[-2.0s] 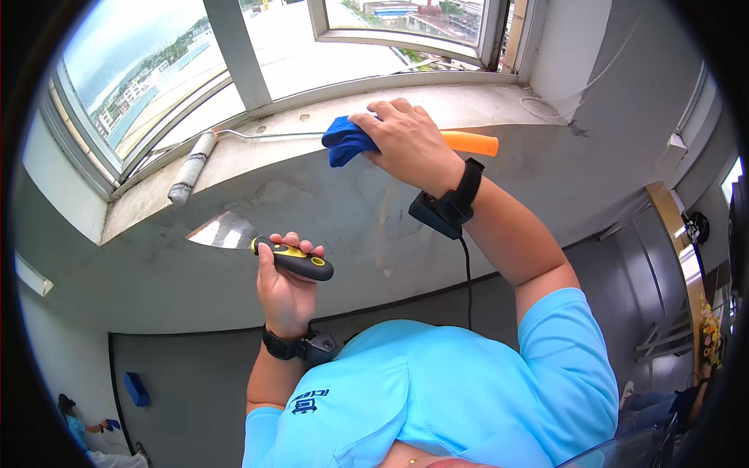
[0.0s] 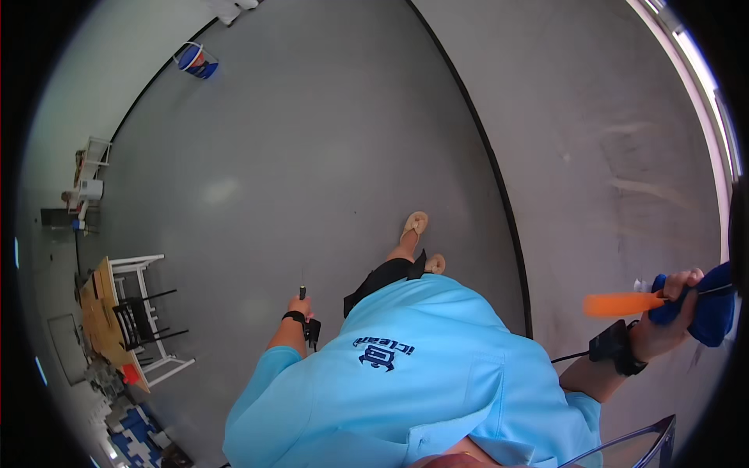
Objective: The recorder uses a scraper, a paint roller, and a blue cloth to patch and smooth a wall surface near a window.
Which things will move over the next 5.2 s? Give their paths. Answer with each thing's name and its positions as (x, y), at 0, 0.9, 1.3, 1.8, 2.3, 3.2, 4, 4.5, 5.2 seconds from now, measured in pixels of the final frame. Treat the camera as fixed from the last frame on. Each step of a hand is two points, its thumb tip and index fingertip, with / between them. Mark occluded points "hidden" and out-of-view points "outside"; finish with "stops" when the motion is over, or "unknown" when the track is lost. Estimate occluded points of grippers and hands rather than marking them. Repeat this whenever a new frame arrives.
scraper with black and yellow handle: (302, 292) (314, 342) (348, 369) (298, 359) (320, 365) (278, 394) (239, 435) (242, 429) (246, 460)
paint roller with orange handle: (667, 298) (227, 71) (119, 199) (108, 235) (110, 316) (170, 401) (185, 369) (190, 398) (202, 424)
blue cloth: (706, 307) (288, 131) (166, 213) (136, 234) (132, 306) (163, 377) (182, 360) (180, 386) hidden
left hand: (307, 298)/(306, 300) (323, 345)/(326, 348) (350, 366)/(361, 367) (304, 356)/(312, 354) (324, 367)/(331, 365) (277, 392)/(284, 391) (239, 434)/(243, 433) (240, 427)/(244, 426) (244, 458)/(249, 458)
right hand: (691, 290)/(689, 281) (285, 147)/(283, 139) (172, 224)/(177, 225) (143, 242)/(145, 241) (140, 311)/(138, 309) (162, 371)/(158, 376) (179, 357)/(179, 355) (176, 384)/(177, 383) (186, 413)/(186, 411)

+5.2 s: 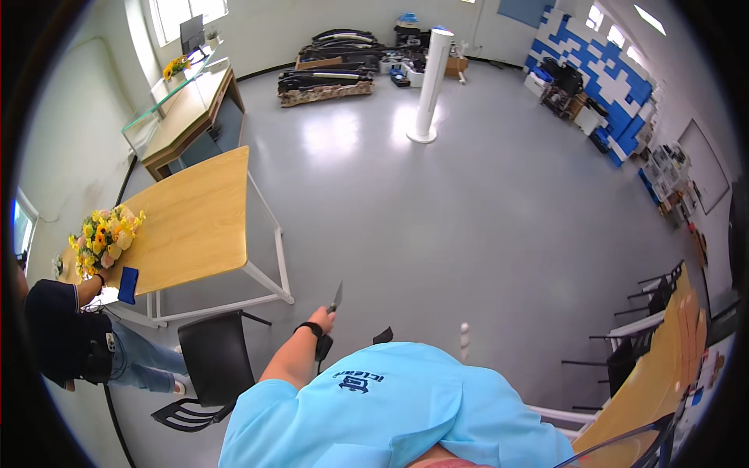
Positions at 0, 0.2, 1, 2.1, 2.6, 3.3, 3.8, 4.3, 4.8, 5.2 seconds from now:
scraper with black and yellow handle: (335, 304) (351, 264) (320, 280) (296, 187) (261, 162) (248, 142) (242, 115) (238, 93) (235, 76) (233, 73)
paint roller with orange handle: (465, 349) (458, 310) (427, 173) (368, 117) (338, 111) (304, 92) (272, 75) (271, 78) (263, 62) (268, 67)
blue cloth: hidden hidden (444, 185) (382, 119) (352, 108) (313, 89) (282, 74) (280, 76) (272, 62) (277, 63)
left hand: (332, 316)/(327, 315) (351, 279)/(346, 274) (323, 290)/(317, 294) (302, 187)/(299, 194) (265, 163)/(265, 169) (251, 142)/(248, 148) (234, 137)/(231, 143) (235, 127)/(232, 132) (235, 77)/(232, 79) (234, 72)/(231, 75)
right hand: (494, 385)/(495, 381) (494, 361)/(495, 359) (452, 192)/(452, 189) (389, 121)/(390, 121) (356, 108)/(358, 109) (318, 88)/(321, 90) (283, 76)/(285, 77) (282, 77)/(284, 77) (274, 62)/(275, 61) (279, 62)/(281, 62)

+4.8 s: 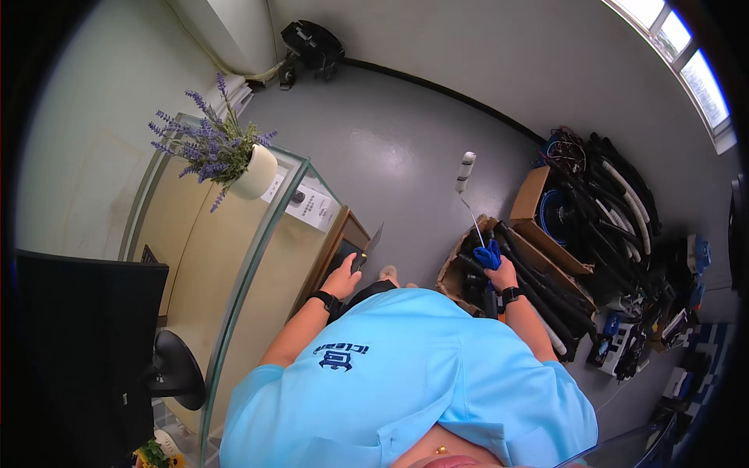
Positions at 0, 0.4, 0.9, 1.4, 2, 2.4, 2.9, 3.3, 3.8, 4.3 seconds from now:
scraper with black and yellow handle: (364, 254) (371, 219) (359, 207) (345, 187) (280, 150) (269, 157) (234, 151) (223, 172) (213, 200) (162, 208)
paint roller with orange handle: (473, 218) (478, 207) (469, 169) (420, 102) (403, 113) (364, 97) (306, 90) (272, 84) (268, 91) (222, 116)
blue cloth: (488, 255) (502, 229) (493, 169) (447, 105) (423, 109) (381, 91) (319, 78) (289, 73) (261, 88) (235, 104)
left hand: (358, 274)/(353, 255) (368, 234)/(361, 220) (362, 218)/(355, 216) (349, 186)/(347, 191) (285, 147)/(283, 154) (271, 155)/(274, 159) (238, 148)/(240, 152) (223, 171)/(229, 171) (211, 197)/(218, 199) (162, 210)/(168, 206)
right hand: (488, 271)/(494, 260) (505, 242)/(510, 235) (501, 176)/(502, 170) (456, 109)/(454, 105) (433, 108)/(433, 105) (390, 88)/(390, 87) (327, 72)/(326, 72) (296, 69)/(297, 69) (280, 81)/(281, 80) (240, 98)/(240, 97)

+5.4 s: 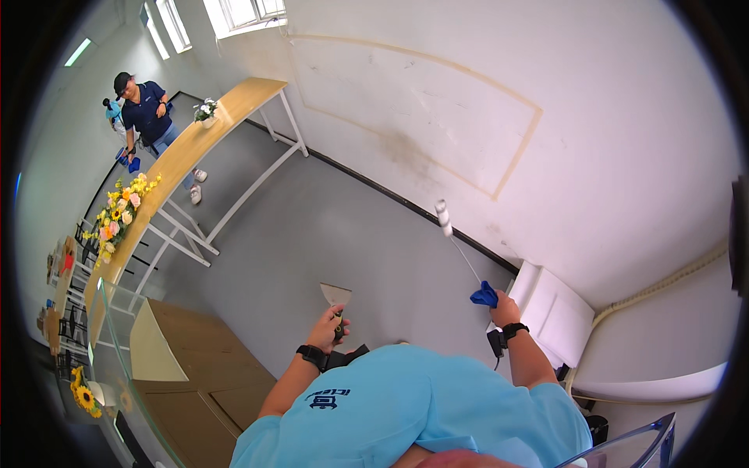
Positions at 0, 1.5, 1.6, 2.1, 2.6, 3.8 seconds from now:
scraper with black and yellow handle: (337, 309) (303, 153) (311, 146) (325, 120) (329, 122) (267, 118)
paint roller with orange handle: (465, 257) (291, 154) (296, 140) (313, 118) (337, 117) (420, 126)
blue cloth: (485, 295) (426, 227) (427, 218) (359, 172) (351, 171) (364, 159)
left hand: (338, 317)/(341, 308) (308, 175)/(314, 184) (313, 169)/(319, 175) (330, 137)/(334, 139) (330, 138)/(333, 144) (264, 132)/(270, 124)
right hand: (494, 308)/(495, 296) (424, 224)/(445, 217) (431, 216)/(450, 204) (353, 191)/(358, 183) (345, 184)/(351, 182) (348, 170)/(355, 171)

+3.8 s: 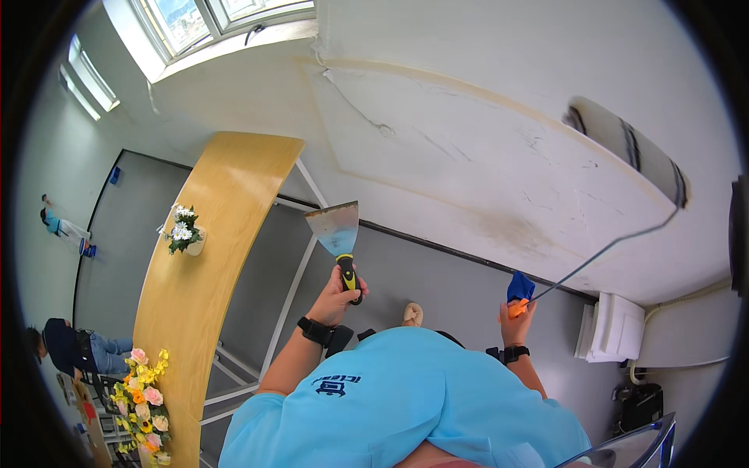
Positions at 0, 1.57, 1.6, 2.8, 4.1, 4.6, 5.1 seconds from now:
scraper with black and yellow handle: (343, 255) (298, 178) (297, 179) (313, 188) (293, 177) (278, 166) (277, 165)
paint roller with orange handle: (597, 254) (392, 172) (391, 171) (376, 162) (271, 163) stops
blue cloth: (520, 289) (376, 259) (375, 257) (347, 235) (339, 216) (335, 208) (326, 203)
left hand: (358, 291)/(354, 266) (299, 194)/(308, 186) (299, 195)/(307, 187) (308, 206)/(321, 201) (297, 191)/(304, 186) (282, 174)/(288, 174) (279, 171)/(286, 172)
right hand: (502, 307)/(509, 306) (367, 267)/(381, 266) (365, 265)/(380, 265) (335, 244)/(350, 248) (331, 235)/(342, 229) (323, 226)/(333, 221) (313, 219)/(325, 218)

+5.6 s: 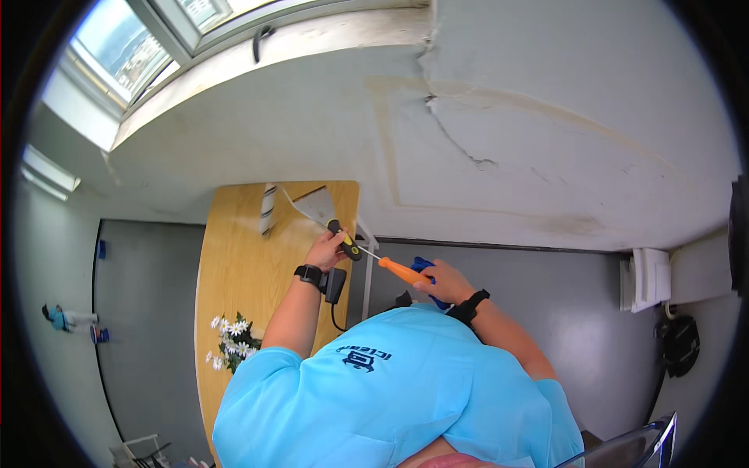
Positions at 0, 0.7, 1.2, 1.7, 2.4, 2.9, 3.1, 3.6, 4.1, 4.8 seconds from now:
scraper with black and yellow handle: (332, 225) (332, 241) (340, 250) (335, 245) (442, 242) (460, 235) (460, 239) (568, 295) (577, 330) (568, 320)
blue cloth: (426, 271) (416, 275) (402, 274) (480, 291) (444, 275) (437, 249) (432, 249) (404, 218) (398, 172) (376, 171)
left hand: (340, 234)/(345, 231) (343, 247)/(347, 244) (350, 258)/(354, 252) (346, 251)/(348, 248) (438, 263)/(435, 243) (428, 245)/(425, 233) (432, 244)/(437, 238) (400, 212)/(407, 217) (371, 161)/(394, 157) (372, 167)/(367, 167)
right hand: (416, 287)/(421, 279) (408, 284)/(414, 283) (391, 274)/(397, 277) (478, 284)/(477, 283) (442, 258)/(435, 249) (458, 249)/(446, 244) (462, 251)/(451, 244) (565, 298)/(561, 301) (562, 335)/(558, 340) (554, 330)/(549, 339)

